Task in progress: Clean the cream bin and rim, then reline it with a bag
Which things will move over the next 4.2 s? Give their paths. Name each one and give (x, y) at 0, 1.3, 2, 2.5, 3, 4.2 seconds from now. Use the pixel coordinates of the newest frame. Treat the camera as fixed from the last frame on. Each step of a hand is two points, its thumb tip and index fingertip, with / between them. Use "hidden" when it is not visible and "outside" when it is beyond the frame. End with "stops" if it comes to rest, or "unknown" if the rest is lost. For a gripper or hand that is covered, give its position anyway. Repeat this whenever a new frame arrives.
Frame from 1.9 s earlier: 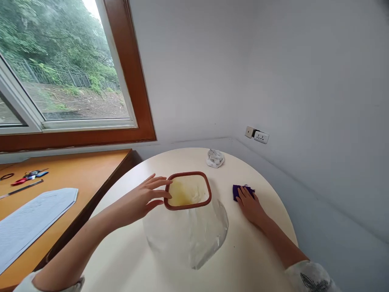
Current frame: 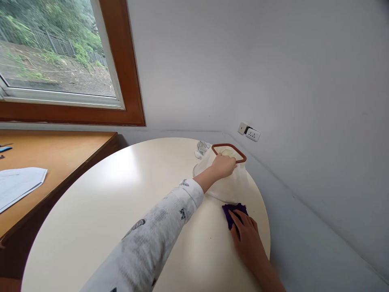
cream plastic bin: (226, 170) (223, 172) (223, 172) (223, 172) (223, 172) (202, 171)
brown bin rim: (229, 153) (227, 154) (227, 154) (227, 154) (227, 154) (206, 150)
translucent plastic bin liner: (224, 180) (221, 178) (221, 178) (221, 178) (221, 178) (195, 181)
left hand: (236, 166)/(230, 166) (152, 206)/(154, 186) (154, 203)/(157, 185) unknown
right hand: (235, 225)/(230, 212) (173, 201)/(174, 185) (171, 198)/(172, 185) unknown

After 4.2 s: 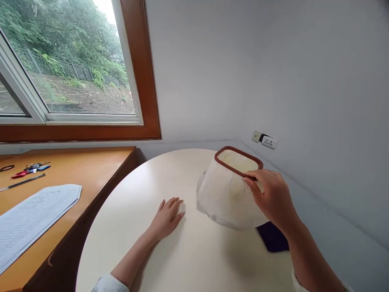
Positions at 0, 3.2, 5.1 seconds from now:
cream plastic bin: (236, 183) (186, 207) (193, 202)
brown bin rim: (239, 162) (244, 191) (246, 196)
translucent plastic bin liner: (231, 195) (195, 214) (191, 202)
left hand: (182, 212)/(184, 202) (186, 222)/(169, 186) (161, 186)/(162, 189)
right hand: (247, 179)/(245, 180) (235, 200)/(231, 192) (224, 195)/(223, 198)

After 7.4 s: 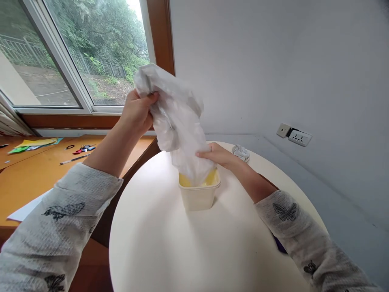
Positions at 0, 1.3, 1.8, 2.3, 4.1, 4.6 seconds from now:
cream plastic bin: (199, 188) (199, 188) (199, 188) (199, 188) (200, 164) (200, 166)
translucent plastic bin liner: (177, 123) (167, 152) (154, 179) (145, 198) (139, 191) (139, 191)
right hand: (194, 156)/(194, 154) (208, 121)/(205, 115) (215, 153)/(211, 141) (214, 200)/(204, 175) (231, 152)/(240, 138) (231, 153)/(238, 139)

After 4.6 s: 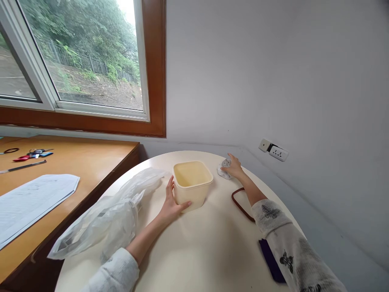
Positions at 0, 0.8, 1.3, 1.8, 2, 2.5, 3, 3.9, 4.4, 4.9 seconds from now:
white plastic bag: (225, 169) (225, 169) (224, 169) (223, 169) (223, 169) (221, 161) (223, 149) (216, 234) (213, 225) (209, 229)
left hand: (190, 201)/(171, 176) (191, 201)/(172, 176) (190, 202)/(173, 177) (191, 203)/(173, 176) (191, 202)/(173, 177) (191, 203)/(173, 177) (190, 202)/(173, 176) (203, 231)/(205, 216) (204, 224)/(205, 219) (201, 219)/(200, 222)

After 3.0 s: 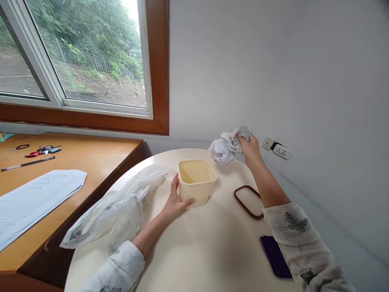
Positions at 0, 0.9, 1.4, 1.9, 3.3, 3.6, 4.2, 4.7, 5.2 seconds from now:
white plastic bag: (227, 146) (215, 228) (212, 220) (208, 223) (206, 236) (201, 243) (206, 241) (205, 242) (211, 239)
left hand: (194, 199)/(177, 173) (206, 226)/(209, 212) (207, 219)/(208, 215) (204, 215)/(203, 218) (205, 218)/(205, 218) (204, 224)/(202, 220) (207, 221)/(209, 223) (207, 222)/(206, 223) (207, 215)/(203, 221)
right hand: (239, 134)/(237, 134) (223, 205)/(224, 207) (226, 201)/(221, 193) (214, 222)/(211, 216) (215, 223)/(215, 214) (212, 226)/(206, 220) (218, 223)/(215, 222) (213, 221)/(210, 218) (219, 222)/(215, 227)

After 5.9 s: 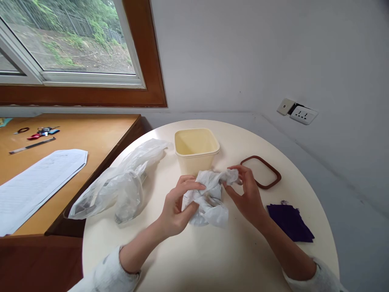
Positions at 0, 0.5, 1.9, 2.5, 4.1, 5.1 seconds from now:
white plastic bag: (208, 198) (210, 177) (209, 187) (212, 186) (222, 171) (203, 175)
left hand: (197, 202)/(205, 190) (201, 204)/(210, 160) (193, 158)/(190, 145) (208, 164)/(211, 181) (200, 148)/(179, 159) (167, 116)/(169, 118)
right hand: (226, 185)/(231, 170) (219, 199)/(217, 188) (238, 143)/(217, 141) (240, 127)/(224, 135) (229, 154)/(235, 160) (238, 123)/(224, 119)

